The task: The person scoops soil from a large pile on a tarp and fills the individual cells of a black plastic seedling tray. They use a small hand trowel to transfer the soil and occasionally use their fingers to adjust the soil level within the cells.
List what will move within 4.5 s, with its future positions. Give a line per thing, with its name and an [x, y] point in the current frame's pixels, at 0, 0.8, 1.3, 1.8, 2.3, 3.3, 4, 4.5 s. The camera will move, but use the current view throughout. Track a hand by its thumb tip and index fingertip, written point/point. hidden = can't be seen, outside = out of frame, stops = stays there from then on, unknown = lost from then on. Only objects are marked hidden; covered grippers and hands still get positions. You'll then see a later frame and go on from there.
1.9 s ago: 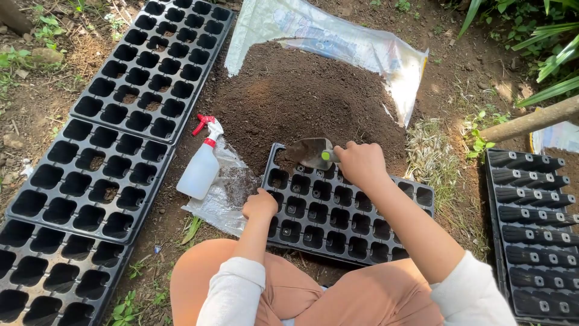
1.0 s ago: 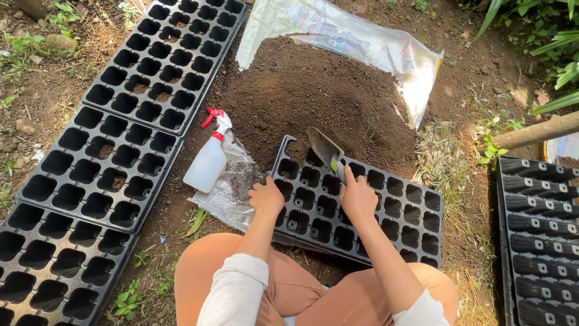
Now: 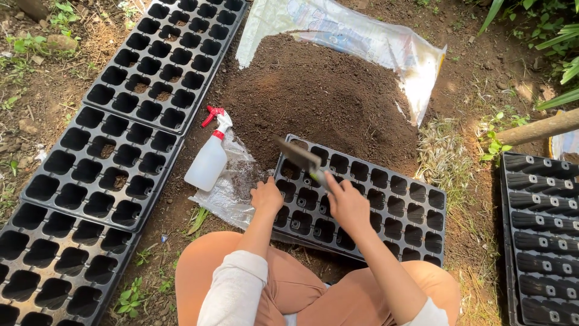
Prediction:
small hand trowel with grey and green handle: [312, 168] [325, 162] [333, 156] [367, 159] [344, 148] [355, 176] [345, 180] [363, 162]
right hand: [331, 195]/[327, 173] [339, 185]/[336, 167] [346, 179]/[342, 162] [373, 177]/[378, 167] [350, 165]/[352, 159] [368, 203]/[365, 185] [352, 208]/[356, 189] [368, 175]/[374, 174]

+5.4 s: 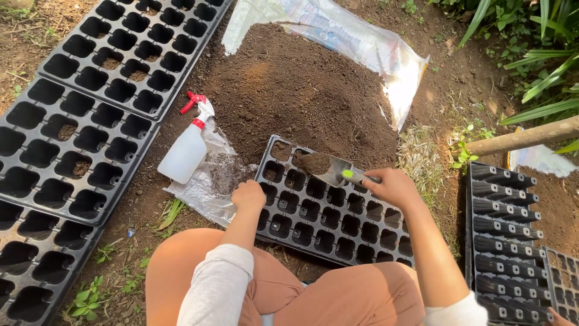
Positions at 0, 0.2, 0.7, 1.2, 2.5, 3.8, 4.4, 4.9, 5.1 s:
small hand trowel with grey and green handle: [342, 173] [337, 166] [345, 154] [300, 175] [324, 185] [353, 170] [343, 148] [369, 186] [365, 189]
right hand: [361, 183]/[363, 177] [360, 173]/[361, 167] [367, 179]/[368, 164] [294, 207]/[306, 201] [317, 216]/[329, 211] [356, 197]/[353, 197] [351, 162]/[347, 168] [395, 205]/[393, 213] [394, 204]/[388, 213]

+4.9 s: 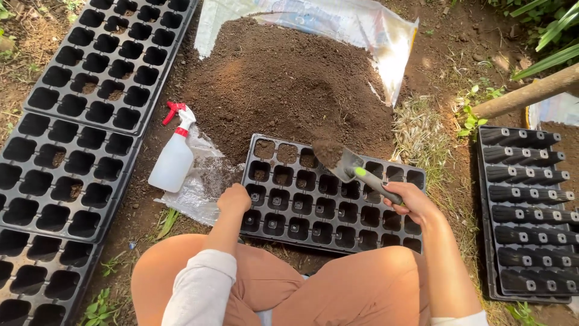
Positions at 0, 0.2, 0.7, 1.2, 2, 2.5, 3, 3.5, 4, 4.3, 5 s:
small hand trowel with grey and green handle: [356, 170] [352, 175] [346, 167] [350, 159] [328, 184] [335, 180] [339, 171] [331, 137] [345, 142] [370, 166] [369, 174]
right hand: [385, 187]/[383, 195] [383, 186]/[378, 196] [374, 166]/[374, 175] [368, 179]/[374, 170] [348, 213]/[347, 195] [350, 207]/[351, 189] [352, 198]/[356, 182] [342, 150]/[339, 154] [363, 158]/[359, 161] [396, 183]/[388, 179] [403, 176]/[395, 178]

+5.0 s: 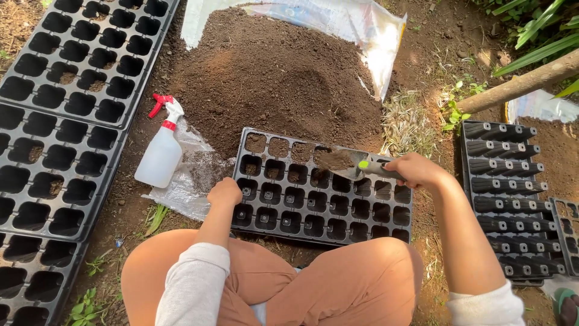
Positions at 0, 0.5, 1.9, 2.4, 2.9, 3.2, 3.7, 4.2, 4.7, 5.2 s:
small hand trowel with grey and green handle: [361, 165] [355, 161] [338, 140] [351, 175] [353, 179] [331, 186] [305, 181] [325, 186] [273, 180] [281, 171]
left hand: [231, 190]/[227, 189] [232, 192]/[230, 192] [210, 192]/[203, 188] [234, 202]/[221, 184] [243, 205]/[228, 189] [247, 208]/[231, 191] [247, 208]/[234, 193] stops
right hand: [394, 166]/[386, 169] [367, 180]/[373, 174] [354, 159]/[348, 159] [376, 189]/[373, 188] [365, 204]/[367, 188] [329, 217]/[339, 203] [305, 211]/[314, 198] [320, 214]/[331, 203] [272, 212]/[281, 197] [297, 197]/[298, 180]

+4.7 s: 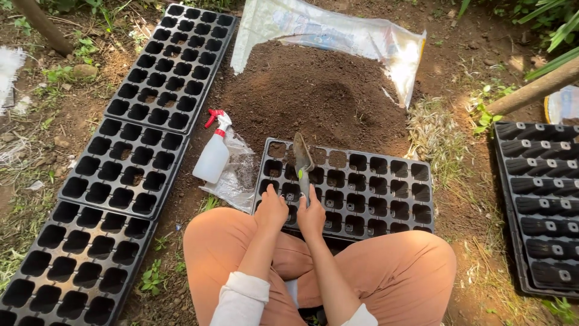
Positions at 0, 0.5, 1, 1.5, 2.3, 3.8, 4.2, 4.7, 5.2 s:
small hand trowel with grey and green handle: [303, 170] [310, 164] [337, 158] [347, 153] [328, 132] [395, 164] [383, 180] [373, 186] [398, 166]
left hand: [280, 197]/[270, 186] [282, 197]/[271, 187] [281, 198]/[271, 188] [292, 203]/[283, 201] [296, 196]/[288, 197] [301, 199]/[292, 200] [297, 201]/[288, 200] [293, 202]/[283, 201] [295, 203]/[284, 198]
right hand: [303, 198]/[310, 187] [325, 186]/[325, 172] [347, 180]/[350, 168] [363, 175]/[361, 170] [339, 146]/[338, 145] [409, 175]/[419, 172] [398, 209]/[402, 194] [391, 215]/[390, 198] [412, 193]/[410, 186]

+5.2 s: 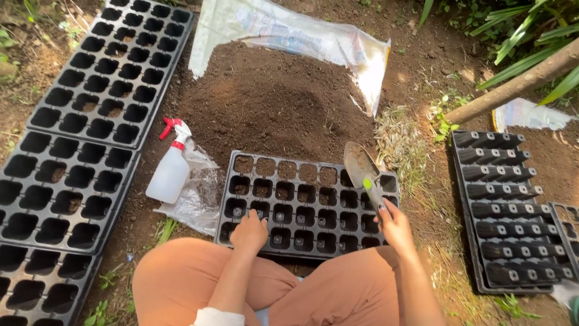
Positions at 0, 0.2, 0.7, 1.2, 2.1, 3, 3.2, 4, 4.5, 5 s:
small hand trowel with grey and green handle: [367, 181] [343, 165] [315, 143] [345, 159] [374, 188] [386, 181] [393, 178] [390, 194] [372, 202] [383, 171]
right hand: [382, 209]/[379, 200] [361, 182]/[356, 180] [326, 153]/[323, 158] [365, 175]/[363, 180] [400, 191]/[394, 188] [399, 175]/[399, 170] [409, 183]/[413, 175] [410, 215]/[413, 212] [399, 218]/[401, 205] [410, 186]/[408, 183]

